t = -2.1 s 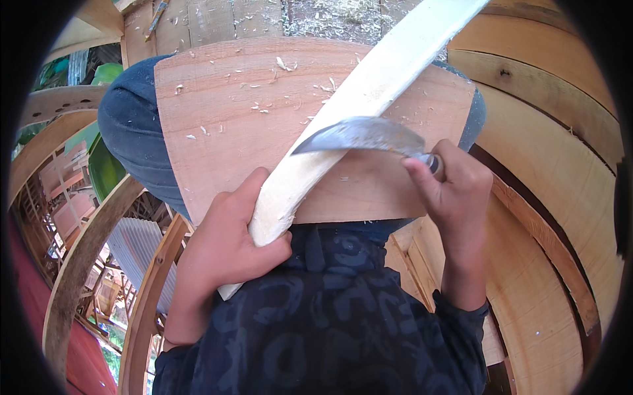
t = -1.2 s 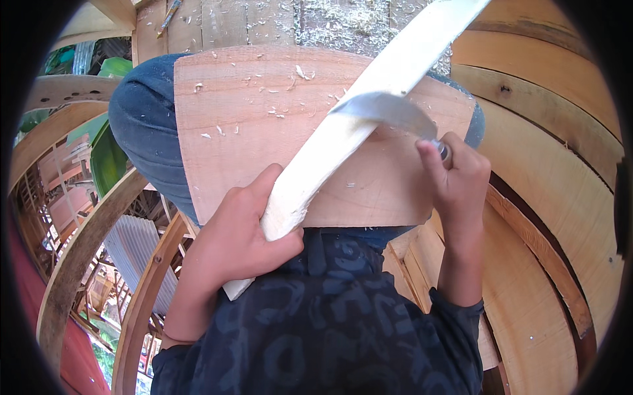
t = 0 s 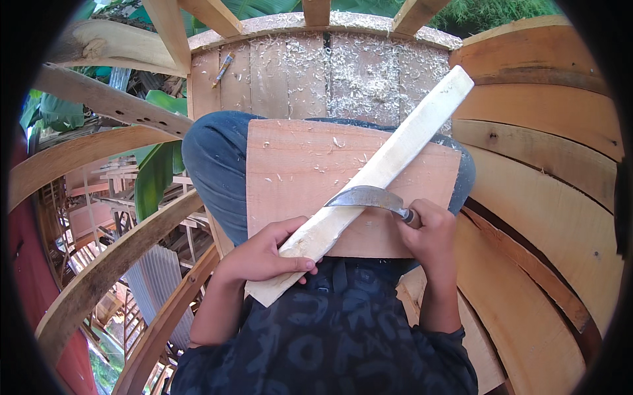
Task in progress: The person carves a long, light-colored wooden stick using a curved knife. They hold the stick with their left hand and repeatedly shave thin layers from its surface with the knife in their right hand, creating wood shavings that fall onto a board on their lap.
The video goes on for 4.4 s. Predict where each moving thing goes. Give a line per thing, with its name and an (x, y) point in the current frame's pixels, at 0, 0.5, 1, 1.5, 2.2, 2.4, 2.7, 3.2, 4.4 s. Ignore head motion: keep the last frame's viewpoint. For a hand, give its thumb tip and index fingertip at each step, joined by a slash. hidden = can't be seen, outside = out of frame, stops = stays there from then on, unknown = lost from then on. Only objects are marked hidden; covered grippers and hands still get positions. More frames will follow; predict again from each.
long pale wooden stick: (368, 185) (372, 182) (372, 182) (366, 186) (372, 188) (372, 188) (372, 186) (372, 175) (385, 195)
curved metal knife: (378, 198) (392, 202) (386, 218) (422, 168) (465, 150) (426, 185) (449, 154) (408, 184) (480, 147)
left hand: (320, 264)/(326, 223) (327, 253)/(337, 225) (324, 251)/(337, 226) (327, 251)/(339, 227) (320, 259)/(333, 236) (319, 259)/(333, 235) (316, 260)/(330, 234) (308, 258)/(322, 237) (295, 271)/(314, 244)
right hand: (397, 215)/(411, 215) (414, 217)/(424, 219) (418, 225)/(427, 224) (443, 193)/(453, 198) (473, 186)/(477, 197) (442, 207)/(451, 212) (459, 183)/(463, 194) (433, 201)/(444, 204) (462, 160)/(468, 159)

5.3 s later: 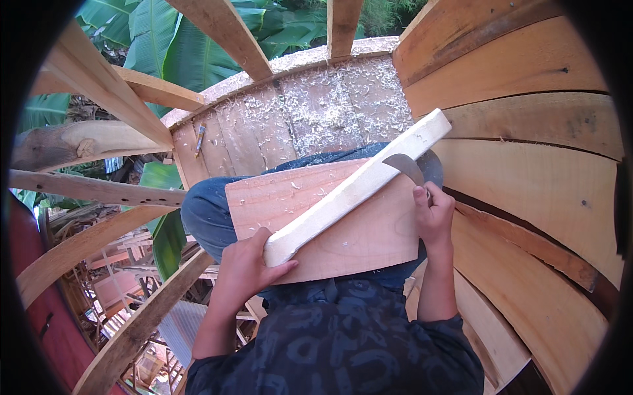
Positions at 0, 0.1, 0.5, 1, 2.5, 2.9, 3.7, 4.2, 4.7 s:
curved metal knife: (411, 171) (411, 171) (352, 207) (369, 200) (389, 160) (372, 180) (353, 194) (382, 138) (340, 235)
left hand: (294, 264)/(269, 242) (296, 261)/(274, 241) (304, 267)/(292, 249) (307, 265)/(294, 257) (305, 276)/(295, 268) (304, 276)/(295, 265) (305, 276)/(296, 266) (304, 277)/(295, 267) (299, 280)/(301, 261)
right hand: (412, 185)/(424, 202) (412, 187)/(424, 202) (360, 218)/(387, 226) (375, 207)/(409, 210) (391, 177)/(422, 193) (375, 193)/(410, 200) (361, 202)/(398, 202) (388, 151)/(419, 171) (351, 244)/(387, 241)

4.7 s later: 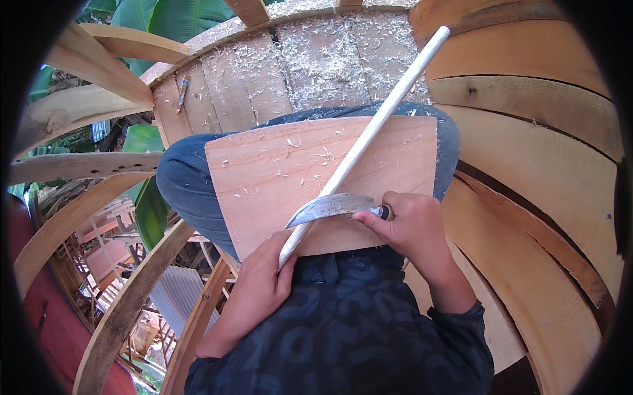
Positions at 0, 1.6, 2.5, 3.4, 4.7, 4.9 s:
long pale wooden stick: (348, 163) (350, 165) (345, 166) (334, 163) (343, 159) (344, 163)
curved metal knife: (341, 204) (361, 177) (391, 117) (408, 144) (351, 170) (393, 134)
left hand: (292, 257)/(294, 235) (295, 258)/(291, 244) (295, 261)/(288, 245) (275, 256)/(268, 227) (288, 266)/(293, 240) (290, 269)/(292, 243)
right hand: (354, 216)/(394, 214) (382, 176)/(422, 183) (390, 146)/(428, 163) (409, 161)/(422, 176) (362, 184)/(400, 185) (387, 156)/(417, 167)

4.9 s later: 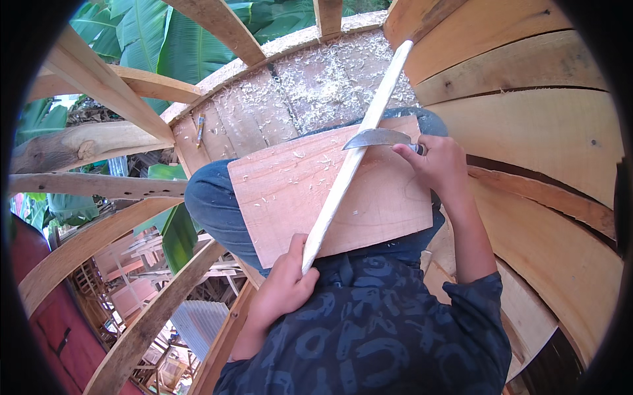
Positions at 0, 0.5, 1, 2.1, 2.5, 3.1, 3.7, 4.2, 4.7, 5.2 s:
long pale wooden stick: (348, 170) (341, 166) (340, 166) (352, 176) (353, 178) (351, 186) (350, 194) (348, 188) (344, 191) (352, 199)
curved metal knife: (386, 137) (367, 135) (355, 150) (410, 131) (380, 176) (378, 177) (383, 165) (396, 144) (391, 169) (414, 190)
left hand: (310, 269)/(311, 246) (307, 267)/(311, 243) (305, 269)/(311, 245) (310, 258)/(291, 226) (312, 259)/(293, 225) (312, 261)/(294, 227) (305, 266)/(289, 234) (305, 265)/(288, 233) (286, 269)/(275, 236) (284, 226)/(265, 194)
right hand: (382, 156)/(415, 164) (375, 148)/(412, 158) (371, 154)/(406, 161) (410, 152)/(442, 169) (388, 180)/(429, 184) (383, 188)/(423, 187) (392, 170)/(430, 179) (399, 159)/(433, 171) (399, 179)/(432, 185) (422, 190)/(434, 192)

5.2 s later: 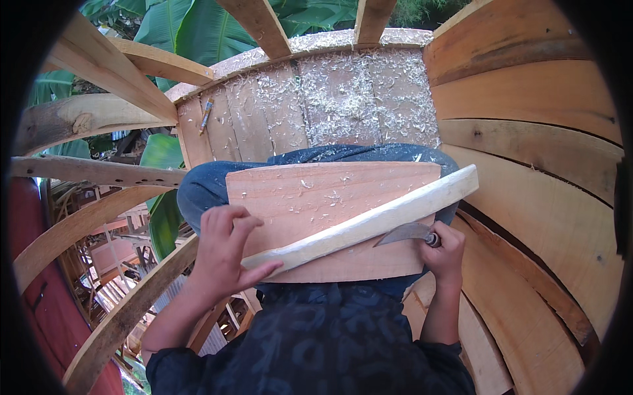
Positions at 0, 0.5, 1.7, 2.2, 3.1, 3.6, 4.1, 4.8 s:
long pale wooden stick: (348, 233) (360, 233) (360, 233) (360, 233) (360, 233) (360, 233) (348, 235) (361, 228)
curved metal knife: (411, 231) (435, 236) (444, 234) (446, 234) (446, 228) (441, 222) (388, 241) (412, 219)
handful of wood shavings: hidden hidden (335, 87) (339, 90) outside hidden hidden hidden
left hand: (275, 252)/(259, 216) (331, 139)/(368, 111) (322, 121)/(320, 90) (333, 111)/(354, 93) (341, 38)/(348, 16) (302, 212)/(314, 165) (289, 274)/(280, 246) (308, 278)/(288, 265)
right hand: (420, 233)/(432, 238) (423, 238)/(436, 245) (429, 223)/(434, 239) (430, 221)/(436, 240) (430, 219)/(432, 235) (425, 225)/(430, 236) (396, 249)/(419, 257) (410, 232)/(433, 244)

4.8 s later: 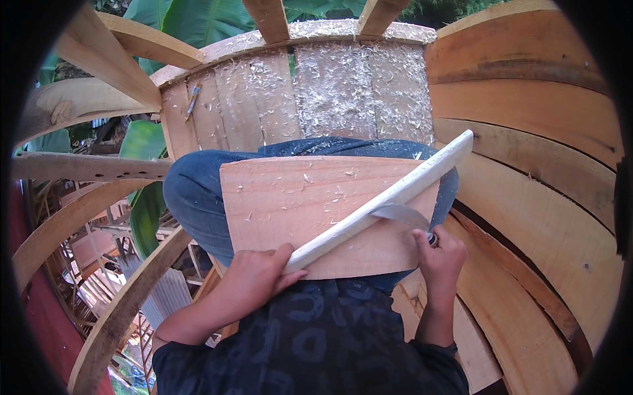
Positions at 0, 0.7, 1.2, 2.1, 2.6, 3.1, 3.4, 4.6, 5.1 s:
long pale wooden stick: (356, 223) (368, 226) (363, 218) (355, 214) (346, 210) (346, 211) (347, 212) (345, 204) (345, 203)
curved metal knife: (408, 216) (425, 193) (372, 228) (396, 192) (384, 208) (434, 178) (379, 220) (399, 189) (396, 182)
left hand: (304, 275)/(283, 262) (303, 275)/(289, 270) (299, 272)/(285, 268) (294, 273)/(278, 271) (273, 277)/(270, 258) (274, 285)/(274, 260) stops
right hand: (406, 230)/(427, 241) (418, 213)/(441, 229) (389, 230)/(420, 239) (412, 203)/(431, 219) (393, 222)/(414, 233) (433, 201)/(447, 222) (392, 231)/(417, 240) (389, 217)/(417, 230) (401, 203)/(426, 217)

